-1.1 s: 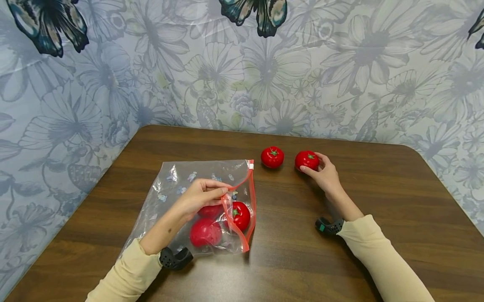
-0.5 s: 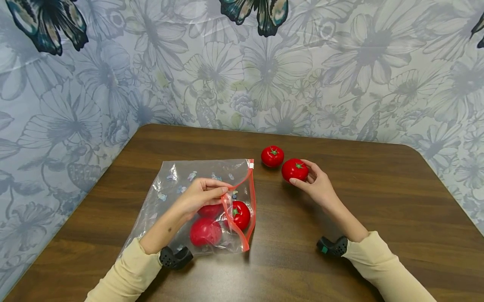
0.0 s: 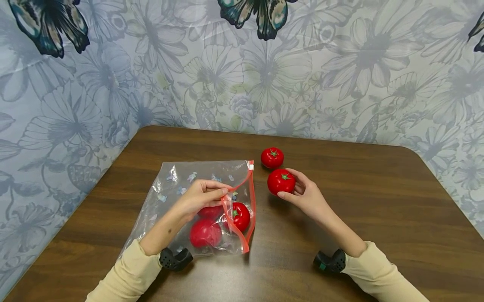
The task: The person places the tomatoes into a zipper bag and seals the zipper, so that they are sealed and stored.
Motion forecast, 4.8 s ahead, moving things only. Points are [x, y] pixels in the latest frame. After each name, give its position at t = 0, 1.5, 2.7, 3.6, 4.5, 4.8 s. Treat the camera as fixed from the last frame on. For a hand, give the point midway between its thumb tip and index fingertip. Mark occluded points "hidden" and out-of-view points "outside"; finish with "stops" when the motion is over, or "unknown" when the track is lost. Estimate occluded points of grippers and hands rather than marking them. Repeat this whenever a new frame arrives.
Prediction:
red tomato: [281, 183] [255, 200] [245, 202] [235, 204] [228, 203] [229, 209]
right hand: [282, 182] [255, 199] [257, 202] [247, 210] [242, 213] [246, 207]

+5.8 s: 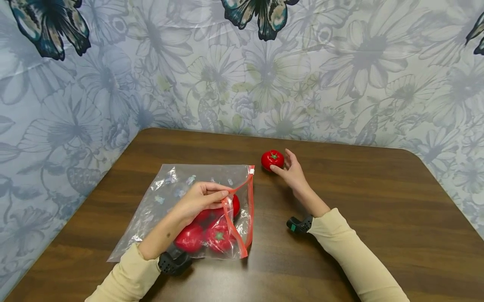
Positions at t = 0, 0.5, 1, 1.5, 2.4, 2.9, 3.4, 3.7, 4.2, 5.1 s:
red tomato: [272, 161] [273, 162] [274, 169] [274, 182] [259, 206] [255, 209] [251, 212] [251, 213] [248, 217] [248, 218]
right hand: [279, 158] [275, 159] [276, 168] [276, 182] [261, 207] [256, 208] [253, 212] [252, 213] [250, 218] [258, 215]

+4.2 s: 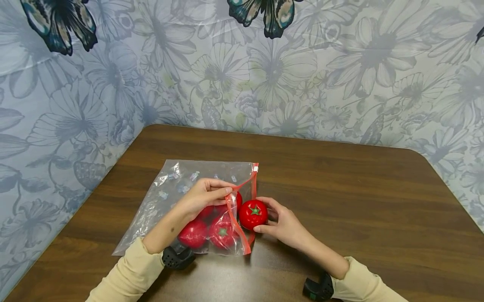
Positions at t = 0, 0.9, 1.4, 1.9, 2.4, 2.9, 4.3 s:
red tomato: [253, 215] [252, 216] [252, 215] [250, 213] [245, 211] [240, 207] [236, 209]
right hand: [254, 216] [263, 213] [262, 215] [259, 214] [253, 212] [248, 209] [245, 259]

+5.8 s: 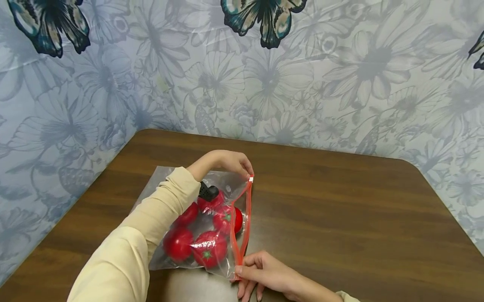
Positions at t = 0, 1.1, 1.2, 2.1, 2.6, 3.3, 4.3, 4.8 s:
clear zipper bag with red seal: [195, 221] [200, 237] [202, 240] [259, 234] [261, 235] [274, 213] [270, 195] [269, 198]
red tomato: [212, 200] [214, 207] [216, 208] [236, 220] [233, 231] [241, 243] [207, 242] [207, 242]
red tomato: [228, 220] [237, 214] [240, 213] [262, 216] [263, 231] [281, 234] [272, 224] [272, 224]
left hand: [250, 179] [233, 167] [231, 166] [218, 176] [204, 172] [191, 153] [189, 142] [190, 146]
right hand: [233, 280] [265, 262] [273, 254] [327, 192] [336, 186] [368, 169] [368, 163] unknown

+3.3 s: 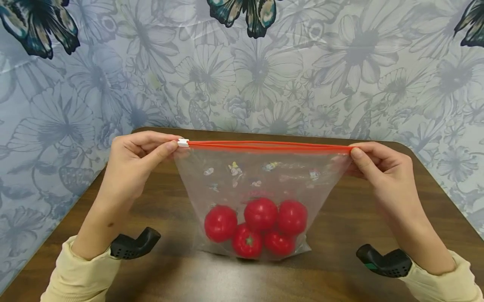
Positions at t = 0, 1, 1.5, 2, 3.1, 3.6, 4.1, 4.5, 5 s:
clear zipper bag with red seal: [259, 197] [255, 181] [254, 184] [245, 187] [234, 190] [227, 188] [226, 185] [230, 181] [231, 179]
red tomato: [221, 223] [186, 227] stops
red tomato: [261, 215] [239, 197] stops
left hand: [176, 144] [174, 134] [176, 137] [169, 139] [158, 140] [149, 135] [145, 132] [148, 128] [149, 125]

